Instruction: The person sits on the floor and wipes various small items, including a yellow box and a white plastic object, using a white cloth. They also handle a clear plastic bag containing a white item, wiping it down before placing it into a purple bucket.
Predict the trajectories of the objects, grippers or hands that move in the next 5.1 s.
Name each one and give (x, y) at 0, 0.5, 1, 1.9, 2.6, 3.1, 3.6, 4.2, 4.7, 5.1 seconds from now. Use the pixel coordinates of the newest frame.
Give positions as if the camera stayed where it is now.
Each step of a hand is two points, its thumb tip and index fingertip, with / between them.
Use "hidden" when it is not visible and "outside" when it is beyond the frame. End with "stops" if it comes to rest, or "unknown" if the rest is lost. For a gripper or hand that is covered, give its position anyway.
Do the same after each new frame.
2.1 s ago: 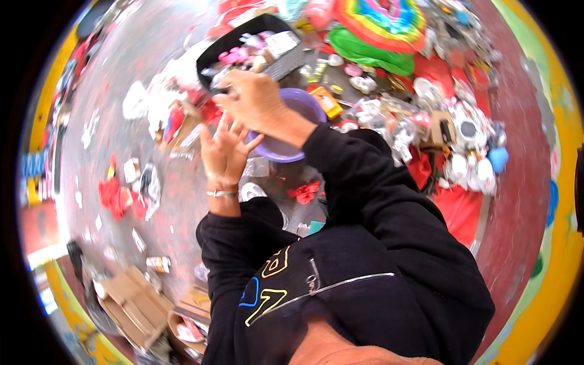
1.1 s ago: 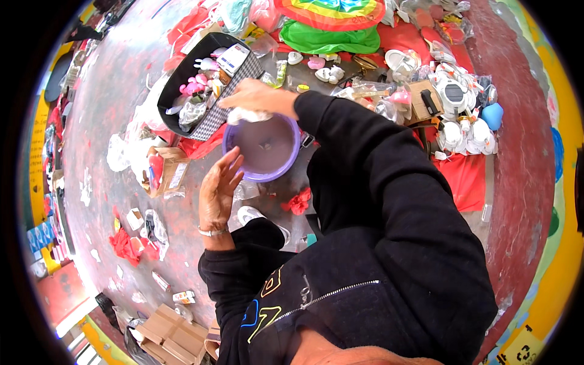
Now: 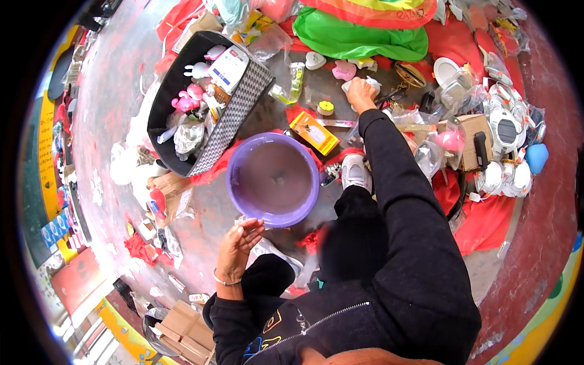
white cloth: (372, 86) (369, 132) hidden hidden hidden (348, 40) (322, 78) (358, 110) (337, 66) (347, 52)
pink animal night light: (344, 70) (344, 70) (346, 68) (343, 118) stops
yellow star night light: (364, 63) (364, 63) (364, 63) (360, 61) (346, 143) (344, 154) stops
white and blue night light: (349, 87) (349, 124) (351, 142) stops
white heart-shaped night light: (315, 60) (315, 60) (315, 60) (315, 60) (315, 60) (315, 60) (312, 59) (334, 116) hidden hidden
left hand: (240, 228)/(253, 220) (242, 223)/(255, 217) (245, 226)/(257, 219) (244, 221)/(255, 216) (246, 221)/(258, 215) (245, 218)/(256, 212) (246, 217)/(257, 212) (245, 218)/(256, 213) (247, 214)/(256, 209) (248, 215)/(256, 206)
right hand: (352, 88)/(354, 85) (360, 118)/(360, 116) (341, 89)/(339, 83) (360, 71)/(368, 60) (360, 132)/(360, 125) (344, 27)/(338, 26) (318, 64)/(312, 49) (344, 108)/(340, 109) (333, 52)/(334, 49) (341, 39)/(336, 18)

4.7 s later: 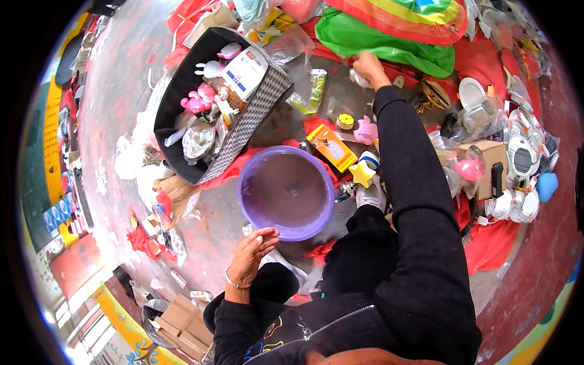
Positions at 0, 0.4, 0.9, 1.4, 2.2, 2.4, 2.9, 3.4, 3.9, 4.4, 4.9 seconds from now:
white cloth: (360, 78) (371, 63) hidden hidden hidden hidden hidden hidden (245, 331) (251, 314) (251, 319)
flower night light in clear plastic bag: (346, 49) (346, 49) hidden hidden (364, 137) (366, 140) (390, 219) (183, 350) (191, 356) (205, 339) (204, 338)
left hand: (261, 236)/(269, 229) (261, 237)/(269, 226) (261, 234)/(269, 225) (259, 232)/(268, 225) (263, 247)/(273, 238) (265, 259)/(274, 247) (270, 295)/(286, 279) (199, 322)/(207, 310) (203, 337)/(212, 322) (211, 321)/(222, 305) (201, 317)/(204, 300)
right hand: (356, 62)/(357, 58) (366, 49)/(361, 26) (344, 67)/(332, 50) (346, 66)/(344, 59) (362, 164)/(364, 163) (366, 165)/(367, 164) (390, 206)/(391, 201) (230, 337)/(221, 334) (202, 331)/(203, 312) (219, 310)/(220, 304) (215, 318)/(223, 306)

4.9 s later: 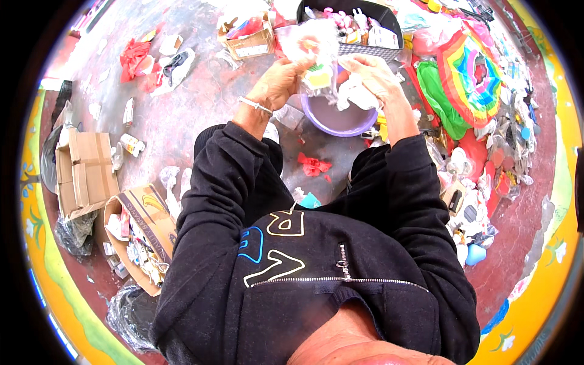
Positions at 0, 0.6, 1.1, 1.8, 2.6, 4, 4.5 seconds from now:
white cloth: (357, 93) (350, 89) (326, 95) (333, 90) (331, 86) (365, 84) (361, 89)
flower night light in clear plastic bag: (313, 57) (303, 45) (288, 40) (294, 42) (290, 42) (318, 63) (320, 72)
left hand: (311, 55)/(318, 57) (296, 47)/(304, 46) (288, 42)/(296, 42) (291, 43)/(298, 43) (262, 37)/(268, 34) (316, 83)/(322, 59) (318, 85)/(324, 64)
right hand: (340, 64)/(337, 71) (343, 59)/(343, 64) (315, 68)/(316, 64) (327, 64)/(327, 62) (328, 62)/(328, 61) (358, 52)/(344, 39) (349, 57)/(341, 50)

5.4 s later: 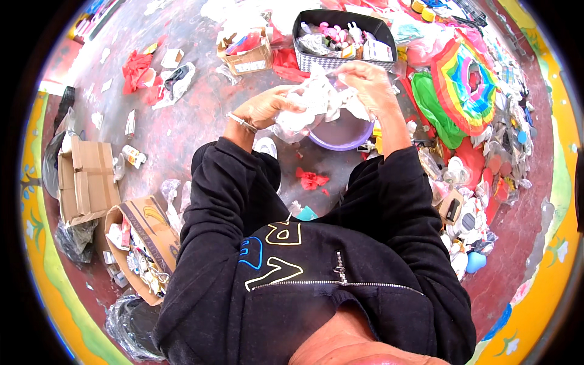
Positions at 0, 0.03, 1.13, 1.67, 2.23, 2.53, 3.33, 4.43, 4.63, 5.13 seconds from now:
white cloth: (350, 103) (353, 101) (330, 91) (353, 94) (356, 95) (327, 82) (407, 89) (327, 106) (357, 93) (341, 97)
flower night light in clear plastic bag: (305, 104) (304, 103) (307, 108) (309, 89) (312, 89) (314, 98) (332, 98) (302, 51) (291, 49) (296, 53)
left hand: (306, 108)/(313, 93) (303, 107)/(313, 94) (305, 110)/(320, 97) (302, 86)/(311, 70) (304, 97)/(315, 73) (311, 100)/(319, 76) (307, 111)/(325, 77) (296, 62)/(305, 54) (294, 57)/(295, 48) (298, 68)/(312, 57)
right hand: (338, 78)/(334, 70) (341, 77)/(339, 68) (340, 82)/(342, 82) (347, 63)/(354, 52) (350, 64)/(349, 64) (332, 74)/(331, 70) (422, 56)/(407, 58) (332, 70)/(327, 71) (356, 61)/(348, 62) (343, 75)/(344, 79)

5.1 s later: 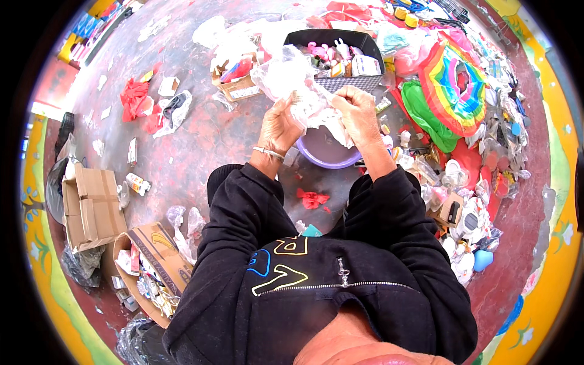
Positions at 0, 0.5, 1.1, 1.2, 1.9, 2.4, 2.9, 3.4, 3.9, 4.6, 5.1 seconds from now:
white cloth: (332, 120) (354, 90) (349, 88) (334, 110) (340, 104) (330, 109) (331, 108) (335, 105) (305, 149) (308, 151) (331, 106)
flower night light in clear plastic bag: (287, 82) (296, 90) (294, 90) (298, 90) (294, 94) (292, 94) (291, 94) (291, 95) (276, 86) (286, 87) (321, 122)
left hand: (289, 97)/(302, 84) (293, 88)/(303, 82) (288, 88)/(304, 83) (292, 91)/(307, 88) (286, 89)/(309, 86) (285, 90)/(307, 88) (282, 90)/(301, 87) (283, 90)/(303, 88) (266, 83)/(281, 76) (280, 82)/(299, 74) (328, 122)/(331, 103)
right hand: (332, 99)/(333, 103) (363, 70)/(361, 75) (361, 74)/(361, 77) (340, 84)/(342, 86) (342, 86)/(347, 90) (331, 93)/(338, 98) (333, 89)/(338, 95) (338, 88)/(342, 93) (299, 124)/(299, 123) (300, 125)/(301, 122) (334, 89)/(334, 87)

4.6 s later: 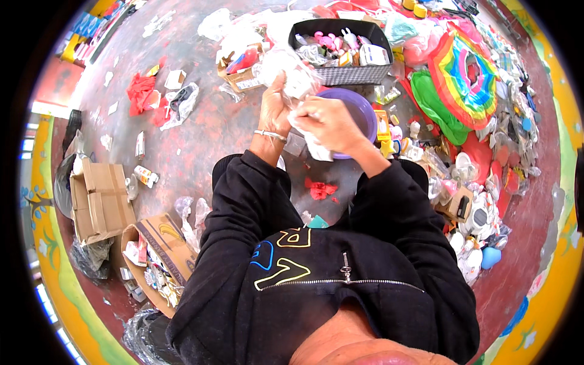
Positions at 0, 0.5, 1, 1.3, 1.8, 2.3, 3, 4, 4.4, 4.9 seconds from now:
white cloth: (312, 140) (336, 94) (338, 105) (377, 70) (341, 88) (379, 85) (369, 104) (374, 85) (371, 101) (317, 114)
flower night light in clear plastic bag: (290, 75) (326, 110) (331, 124) (328, 106) (327, 117) (325, 103) (330, 108) (328, 96) (325, 88) (294, 72)
left hand: (283, 70)/(303, 62) (332, 110)/(336, 91) (336, 126)/(340, 95) (331, 114)/(336, 88) (335, 119)/(339, 99) (325, 122)/(334, 90) (320, 93)/(334, 90) (306, 80)/(328, 76) (276, 67)/(320, 70) (285, 74)/(290, 63)
right hand: (304, 113)/(305, 110) (338, 77)/(338, 74) (335, 76)/(338, 76) (378, 62)/(377, 63) (341, 72)/(340, 73) (381, 61)/(377, 69) (355, 79)/(358, 84) (375, 57)/(375, 65) (357, 70)/(356, 72) (321, 87)/(323, 91)

